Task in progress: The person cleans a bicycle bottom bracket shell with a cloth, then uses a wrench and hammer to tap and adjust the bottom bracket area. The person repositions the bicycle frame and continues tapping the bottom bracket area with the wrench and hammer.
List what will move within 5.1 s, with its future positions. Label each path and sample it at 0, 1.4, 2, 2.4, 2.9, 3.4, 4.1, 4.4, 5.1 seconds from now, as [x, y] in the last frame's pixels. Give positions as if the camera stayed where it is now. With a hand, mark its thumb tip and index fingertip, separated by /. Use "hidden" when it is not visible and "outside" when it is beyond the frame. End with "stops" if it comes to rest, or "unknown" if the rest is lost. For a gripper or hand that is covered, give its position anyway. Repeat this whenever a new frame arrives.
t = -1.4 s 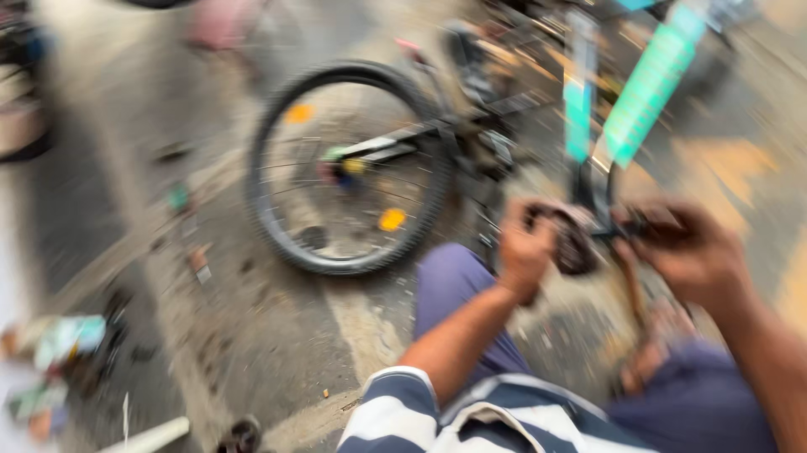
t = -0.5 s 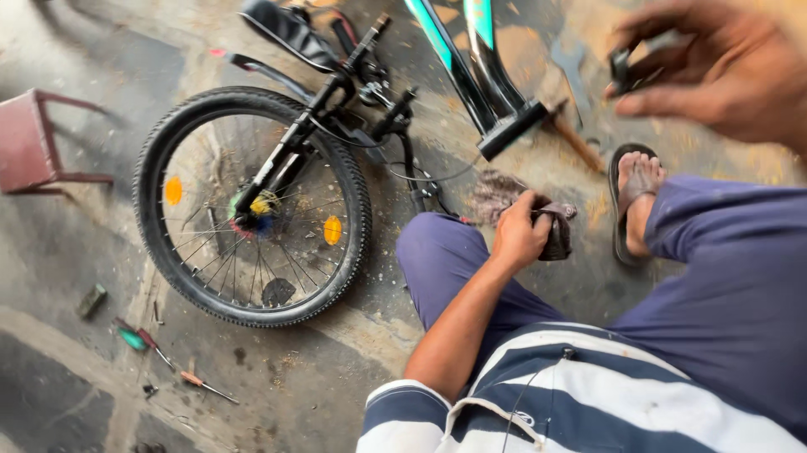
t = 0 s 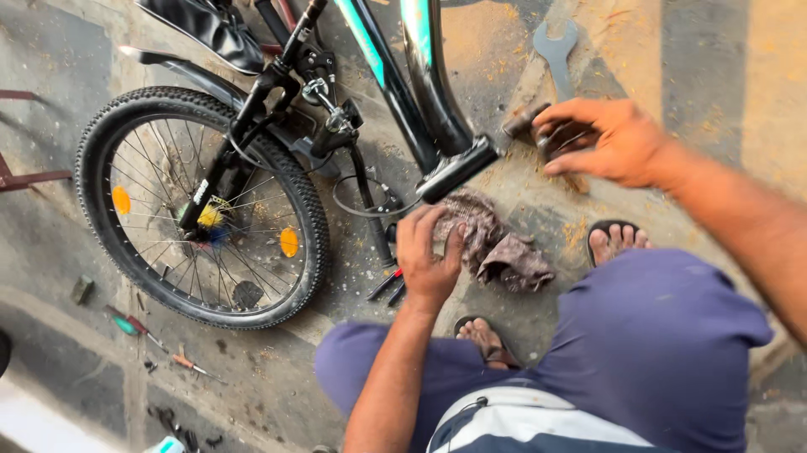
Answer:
black and teal bicycle frame: [444, 120] [465, 139] [467, 137] [469, 131] [464, 135] [454, 133] [428, 146] stops
large flat steel wrench: [560, 76] [560, 76] [560, 76] [585, 128] [606, 142] [636, 202] [519, 260] [521, 252] [528, 230]
small metal bearing cup: [546, 145] [524, 149] [512, 151] stops
left hand: [464, 224]/[446, 206] [529, 181]/[506, 153] [531, 186]/[507, 156] [529, 186]/[510, 156] [530, 184]/[505, 156] [522, 195]/[496, 168] [494, 203]/[471, 173] stops
right hand: [553, 172]/[542, 128] [538, 159]/[526, 139] [558, 174]/[577, 156] [578, 143]/[601, 127] [601, 146]/[597, 140] [622, 196]/[587, 145] [523, 262]/[521, 211] [520, 251]/[521, 203] [525, 230]/[538, 190]

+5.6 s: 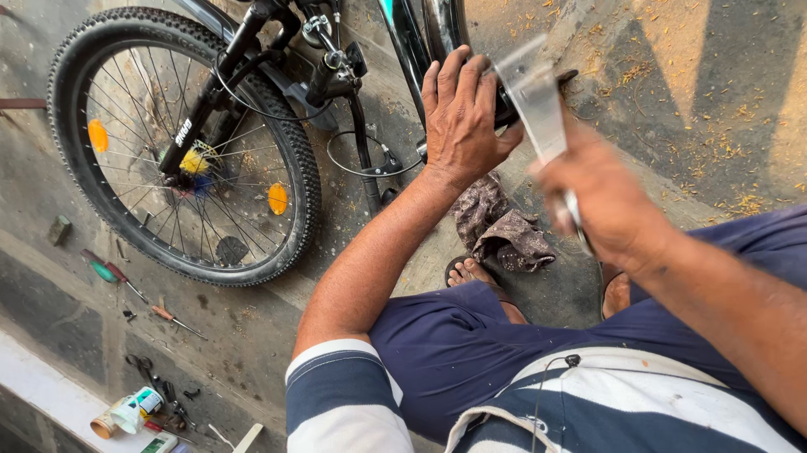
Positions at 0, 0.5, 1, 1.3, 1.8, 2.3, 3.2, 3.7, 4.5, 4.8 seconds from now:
black and teal bicycle frame: [446, 33] [448, 34] [448, 31] [447, 35] [443, 31] [441, 30] [440, 31] [443, 30] [451, 79] [452, 74]
large flat steel wrench: [552, 145] [625, 100] [557, 126] [523, 167] [516, 161] [526, 155] [531, 155] [560, 141] [503, 184] [503, 184]
wooden-handled hammer: [566, 86] [566, 86] [566, 86] [566, 86] [566, 86] [566, 86] [566, 86] [566, 86] [566, 86] [547, 121]
small metal bearing cup: [530, 89] [530, 89] [530, 89] [530, 89] [530, 89] [530, 89] [530, 89] [530, 89] [508, 94] [508, 93]
left hand: [516, 119]/[489, 74] [458, 112]/[459, 58] [455, 109]/[456, 59] [454, 109]/[455, 58] [452, 106]/[455, 55] [456, 105]/[452, 57] [448, 104]/[452, 53] [452, 104]/[456, 54] [413, 78]/[391, 60] unknown
right hand: [535, 171]/[529, 112] [604, 101]/[615, 63] [560, 136]/[565, 82] [523, 190]/[524, 146] [520, 183]/[519, 134] [529, 185]/[526, 142] [533, 174]/[526, 141] [544, 162]/[550, 108] [535, 179]/[541, 155] [538, 138]/[568, 111]

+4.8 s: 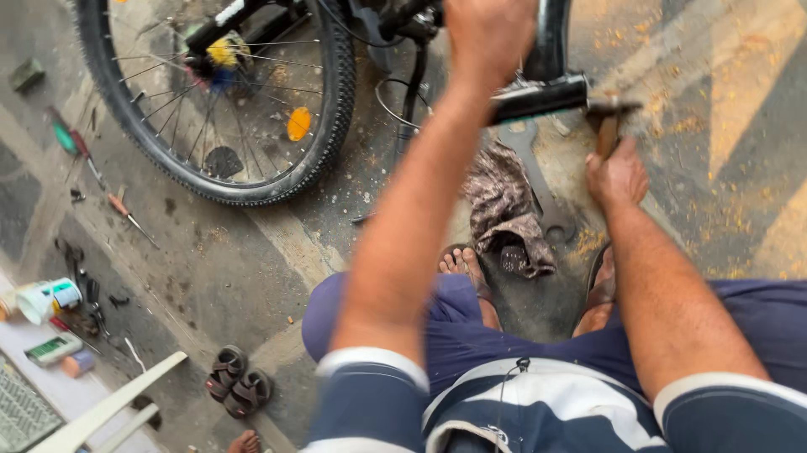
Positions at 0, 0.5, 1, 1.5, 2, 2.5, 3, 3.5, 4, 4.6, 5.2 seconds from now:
large flat steel wrench: [536, 182] [536, 182] [536, 182] [536, 182] [531, 170] [550, 158] [603, 138] [574, 160] [574, 152] [578, 152] [572, 166]
wooden-handled hammer: [608, 132] [630, 118] [668, 124] [675, 114] [697, 123] [702, 108] outside [769, 89] [648, 73] outside [667, 112]
right hand: [584, 150]/[621, 134] [602, 113]/[611, 123] [603, 127]/[622, 119] [608, 119]/[635, 103] [656, 105]/[692, 98] [659, 95]/[695, 89] outside [711, 135]/[692, 139] [658, 113]/[630, 119] outside [692, 118]/[680, 119]

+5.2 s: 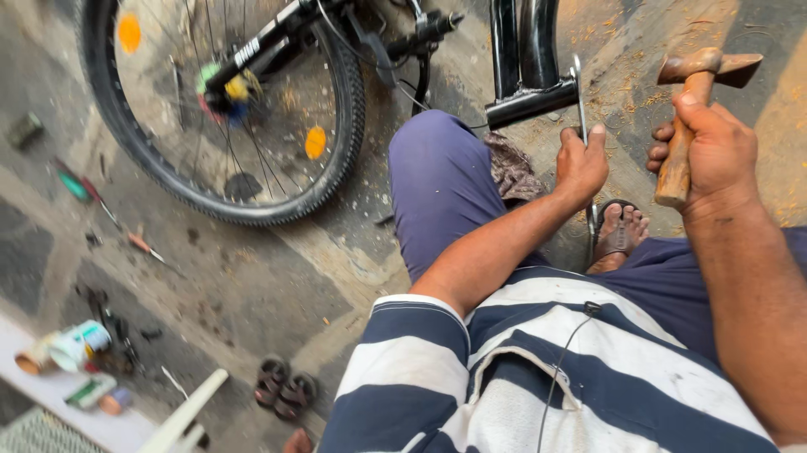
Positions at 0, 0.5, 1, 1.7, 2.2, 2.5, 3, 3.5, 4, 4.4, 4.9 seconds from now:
large flat steel wrench: [585, 141] [575, 136] [580, 130] [584, 132] [593, 135] [583, 129] [582, 124] [580, 123] [584, 122] [575, 117] [588, 129]
wooden-handled hammer: [691, 111] [641, 107] [618, 115] [729, 74] [697, 91] [675, 92] [641, 99] [675, 94] [729, 66] [634, 105] [707, 75]
left hand: [600, 125]/[582, 140] [591, 121]/[574, 131] [593, 122]/[581, 136] [603, 124]/[585, 134] [611, 128]/[585, 141] [597, 120]/[574, 135] [596, 119]/[577, 136] [589, 115]/[574, 130] [590, 116]/[575, 131] [584, 114]/[575, 129] [597, 126]/[580, 137]
right hand: [685, 98]/[675, 98] [640, 92]/[630, 90] [619, 99]/[610, 85] [768, 43]/[725, 53] [706, 79]/[703, 64] [679, 79]/[674, 65] [635, 88]/[635, 70] [673, 78]/[670, 61] [723, 49]/[712, 38] [656, 64]/[656, 45] [724, 54]/[717, 45]

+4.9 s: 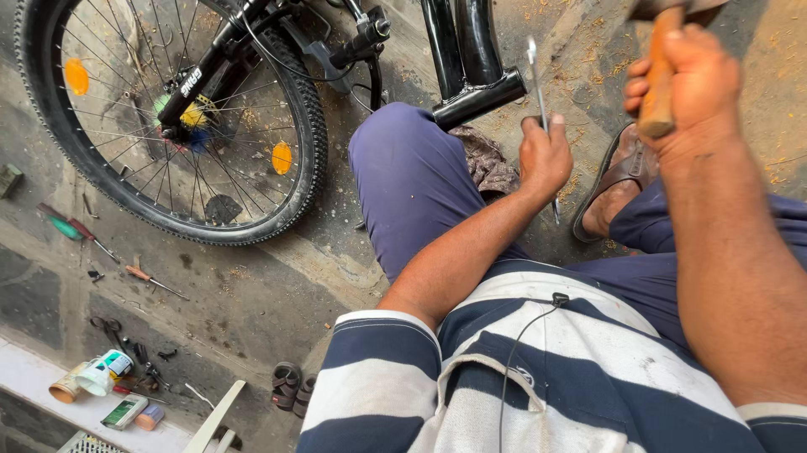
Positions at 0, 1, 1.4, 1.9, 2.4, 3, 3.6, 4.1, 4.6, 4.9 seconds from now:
large flat steel wrench: [545, 126] [542, 125] [555, 120] [538, 129] [538, 125] [530, 139] [492, 152] stops
wooden-handled hammer: [663, 53] [593, 101] [705, 58] [632, 73] [584, 101] [626, 118] [566, 95] [567, 96] [618, 85] [546, 106]
small metal bearing cup: [522, 82] [522, 82] [522, 82] hidden hidden hidden [506, 88] [495, 92] [495, 93] hidden
left hand: [559, 116]/[546, 126] [551, 115]/[538, 127] [568, 110]/[552, 119] [552, 115]/[540, 127] [552, 114]/[542, 128] [542, 151]/[526, 154] [397, 98]/[419, 113] [407, 85]/[431, 93] [420, 99]/[431, 93] [421, 98]/[432, 92]
right hand: [678, 31]/[672, 19] [622, 89]/[620, 69] [722, 38]/[717, 18] [639, 61]/[628, 45] [582, 87]/[574, 68] [618, 63]/[601, 79] [556, 94]/[567, 67] [564, 100]/[579, 64] [620, 69]/[647, 37] [544, 113]/[556, 75]

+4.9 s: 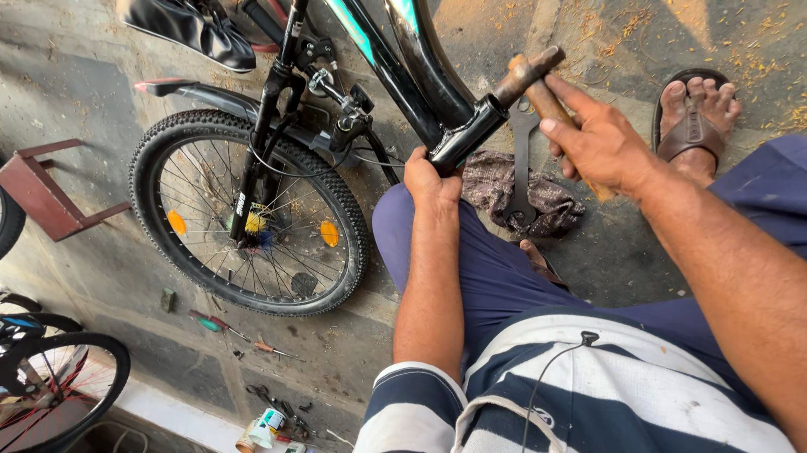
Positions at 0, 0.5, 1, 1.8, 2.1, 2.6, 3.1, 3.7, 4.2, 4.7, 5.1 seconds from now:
black and teal bicycle frame: [445, 91] [441, 97] [435, 104] [444, 102] [441, 104] [432, 96] [439, 91] [434, 93] [433, 94] [430, 96] [429, 99]
wooden-handled hammer: [550, 111] [544, 109] [537, 114] [554, 106] [583, 109] [562, 136] [555, 151] stops
left hand: [425, 142]/[434, 131] [424, 142]/[434, 130] [425, 140]/[434, 132] [426, 141]/[435, 133] [418, 139]/[433, 132] [404, 156]/[425, 154] [396, 152]/[415, 154] stops
right hand: [542, 126]/[546, 77] [534, 129]/[542, 78] [528, 125]/[538, 73] [535, 117]/[548, 67] [560, 115]/[577, 88] [517, 67]/[521, 59] [493, 95]/[498, 98] [495, 106]/[490, 95] [489, 98]/[485, 91] [495, 87]/[493, 77] [507, 53]/[495, 66]

